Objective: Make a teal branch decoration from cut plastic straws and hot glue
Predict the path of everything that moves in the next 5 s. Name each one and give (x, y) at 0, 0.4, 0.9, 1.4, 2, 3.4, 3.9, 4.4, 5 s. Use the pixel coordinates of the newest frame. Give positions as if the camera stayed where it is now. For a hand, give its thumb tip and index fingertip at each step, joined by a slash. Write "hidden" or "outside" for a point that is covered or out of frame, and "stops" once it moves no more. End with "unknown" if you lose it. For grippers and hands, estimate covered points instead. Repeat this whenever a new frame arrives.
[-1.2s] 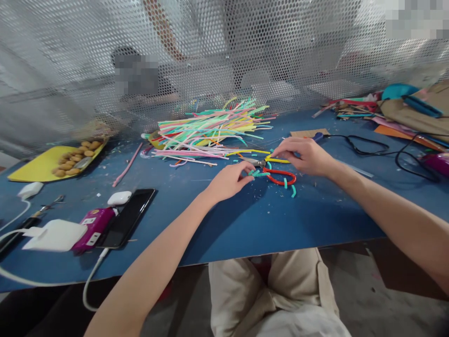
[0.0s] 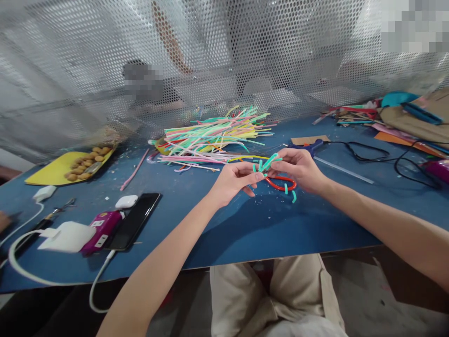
teal straw branch: (266, 165) (265, 162) (263, 159) (260, 161) (261, 160) (249, 180) (250, 181) (264, 183) (267, 183)
left hand: (265, 177)/(263, 173) (265, 175)/(262, 169) (261, 168)/(258, 158) (255, 166)/(254, 173) (256, 166)/(256, 165) (239, 182)/(244, 178) (244, 179)/(242, 179) (257, 184)/(253, 181) (260, 184)/(258, 182)
right hand: (273, 166)/(272, 165) (272, 171)/(275, 168) (273, 168)/(276, 162) (266, 171)/(267, 168) (266, 171)/(274, 167) (280, 169)/(277, 171) (276, 178)/(272, 179) (272, 171)/(269, 171) (268, 179)/(266, 178)

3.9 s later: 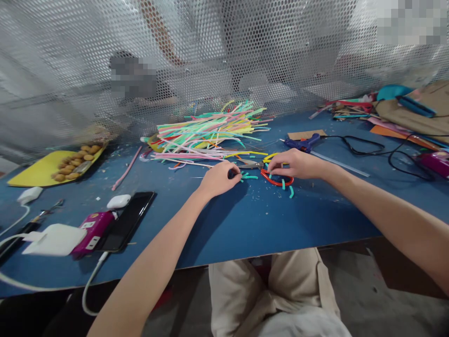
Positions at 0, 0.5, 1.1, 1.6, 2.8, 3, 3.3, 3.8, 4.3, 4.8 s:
red and yellow scissors: (267, 167) (267, 167) (267, 167) (267, 167) (268, 166) (269, 166) (271, 164) (279, 152) (275, 157) (273, 164)
teal straw branch: (247, 177) (261, 179) (264, 179) (265, 177) (257, 169) (256, 168) (254, 165) (252, 160) (252, 161) (255, 167)
left hand: (240, 176)/(238, 176) (254, 180)/(249, 177) (257, 180)/(255, 178) (257, 176)/(258, 179) (248, 170)/(248, 173) (248, 169)/(248, 172) (247, 166)/(245, 170) (243, 161)/(242, 164) (245, 161)/(243, 165) (246, 165)/(244, 167)
right hand: (273, 174)/(269, 175) (269, 166)/(265, 166) (264, 175)/(262, 174) (265, 172)/(263, 170) (276, 173)/(269, 164) (280, 173)/(274, 165) (278, 171)/(281, 168) (274, 167)/(282, 155) (273, 173)/(280, 161) (270, 180)/(279, 170)

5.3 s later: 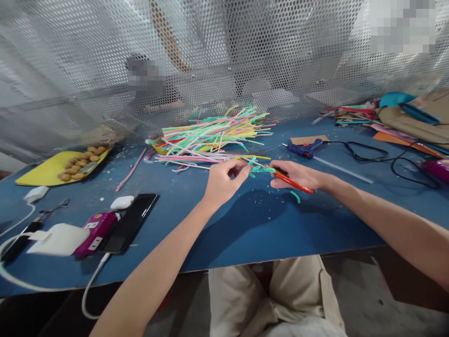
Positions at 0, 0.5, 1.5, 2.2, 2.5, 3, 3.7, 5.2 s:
teal straw branch: (260, 169) (261, 167) (260, 168) (266, 181) (263, 181) (260, 191) stops
short teal straw piece: (272, 171) (272, 171) (272, 171) (272, 171) (272, 171) (272, 171) (263, 175) hidden
left hand: (250, 168)/(249, 173) (251, 167)/(250, 172) (251, 168)/(249, 173) (257, 182)/(259, 183) (257, 183)/(259, 184) (244, 179)/(244, 181) (244, 174)/(240, 162) (255, 174)/(253, 175)
right hand: (269, 187)/(279, 178) (268, 186)/(277, 179) (262, 183)/(283, 182) (272, 168)/(270, 166) (263, 180)/(262, 181) (271, 163)/(269, 165) (266, 173)/(265, 175) (300, 196)/(299, 200)

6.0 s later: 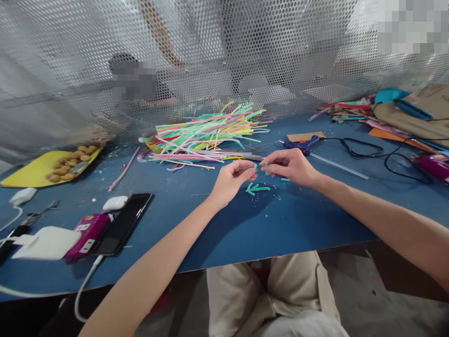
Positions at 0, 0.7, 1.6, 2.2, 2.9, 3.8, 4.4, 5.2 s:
red and yellow scissors: (268, 160) (268, 160) (268, 160) (269, 159) (272, 158) (274, 164) (270, 172) (270, 173)
curved teal straw piece: (265, 169) (260, 172) (257, 170) (256, 167) (249, 160) (238, 154) (246, 160) (248, 159)
left hand: (257, 172)/(254, 167) (260, 176)/(258, 171) (261, 174)/(259, 175) (257, 173)/(256, 175) (248, 165)/(248, 168) (241, 158)/(241, 161) (249, 165)/(246, 169) (249, 167)/(248, 170)
right hand: (265, 170)/(262, 166) (261, 172)/(261, 168) (259, 168)/(261, 171) (270, 160)/(266, 157) (277, 162)/(282, 160) (266, 176)/(277, 170) (260, 188)/(275, 180) (261, 189)/(277, 181)

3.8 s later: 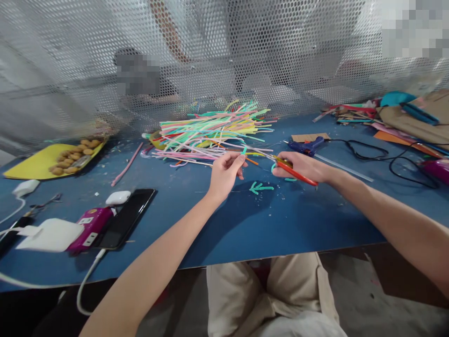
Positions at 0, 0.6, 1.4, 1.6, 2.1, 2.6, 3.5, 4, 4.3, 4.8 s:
red and yellow scissors: (279, 163) (275, 171) (275, 172) (275, 172) (287, 146) (282, 150) stops
curved teal straw piece: (244, 152) (253, 158) (254, 157) (252, 161) (249, 157) (248, 157) (254, 161) (260, 165) (259, 165) (262, 171)
short teal straw piece: (290, 180) (290, 180) (290, 180) (290, 180) (290, 180) (290, 180) (268, 163) stops
left hand: (246, 156)/(246, 159) (255, 163)/(251, 167) (255, 165)/(253, 168) (256, 165)/(253, 168) (251, 159)/(253, 160) (253, 161)/(252, 164) (257, 164)/(257, 165) (263, 170)/(263, 171) (263, 169)/(261, 171) (266, 174)/(266, 177)
right hand: (270, 175)/(281, 170) (265, 187)/(279, 179) (266, 188)/(282, 181) (264, 185)/(282, 183) (279, 155)/(295, 153) (287, 153)/(289, 149) (269, 169)/(270, 165) (269, 165)/(270, 164) (267, 169)/(269, 165) (265, 169)/(268, 166)

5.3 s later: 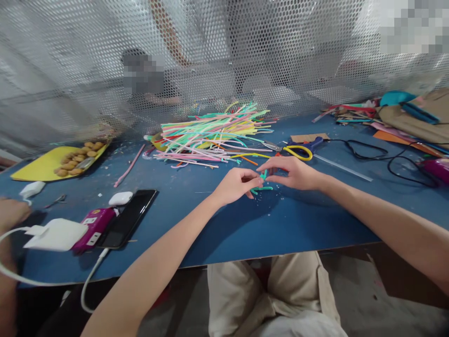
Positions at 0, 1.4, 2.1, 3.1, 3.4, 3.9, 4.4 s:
curved teal straw piece: (262, 176) (261, 171) (262, 170) (260, 166) (252, 161) (240, 153) (237, 152)
short teal straw piece: (265, 173) (265, 166) (266, 168) (265, 160) (255, 157) (241, 147) (238, 146)
left hand: (267, 181)/(263, 187) (263, 174)/(264, 180) (263, 173)/(263, 179) (262, 170)/(261, 177) (254, 164)/(255, 169) (242, 156)/(245, 160) (239, 155)/(241, 160)
right hand: (268, 182)/(258, 174) (262, 173)/(265, 175) (267, 170)/(268, 166) (271, 159)/(266, 153) (282, 161)/(280, 151) (284, 159)/(285, 148) (286, 151)/(295, 148)

